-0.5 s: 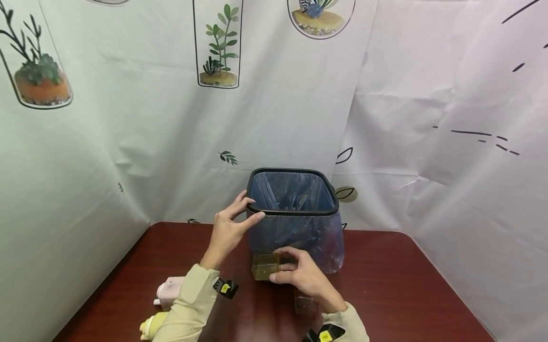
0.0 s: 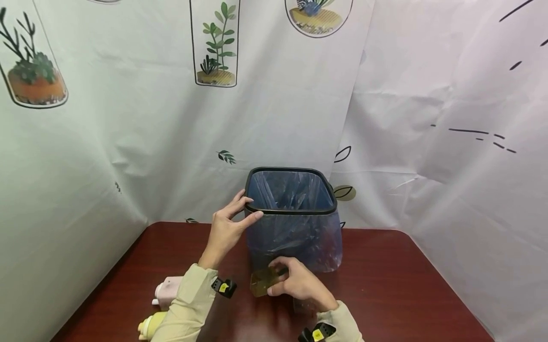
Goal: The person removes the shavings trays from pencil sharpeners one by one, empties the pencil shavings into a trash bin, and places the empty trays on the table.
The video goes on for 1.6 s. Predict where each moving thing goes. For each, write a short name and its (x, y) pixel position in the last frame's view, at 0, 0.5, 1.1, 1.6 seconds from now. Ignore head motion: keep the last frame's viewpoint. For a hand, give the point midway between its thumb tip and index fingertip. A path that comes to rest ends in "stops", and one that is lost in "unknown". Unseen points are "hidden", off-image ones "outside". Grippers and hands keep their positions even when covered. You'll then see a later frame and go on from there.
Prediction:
translucent yellow shavings tray: (264, 281) (264, 292) (261, 298) (262, 300)
right hand: (264, 283) (263, 295) (260, 301) (264, 306)

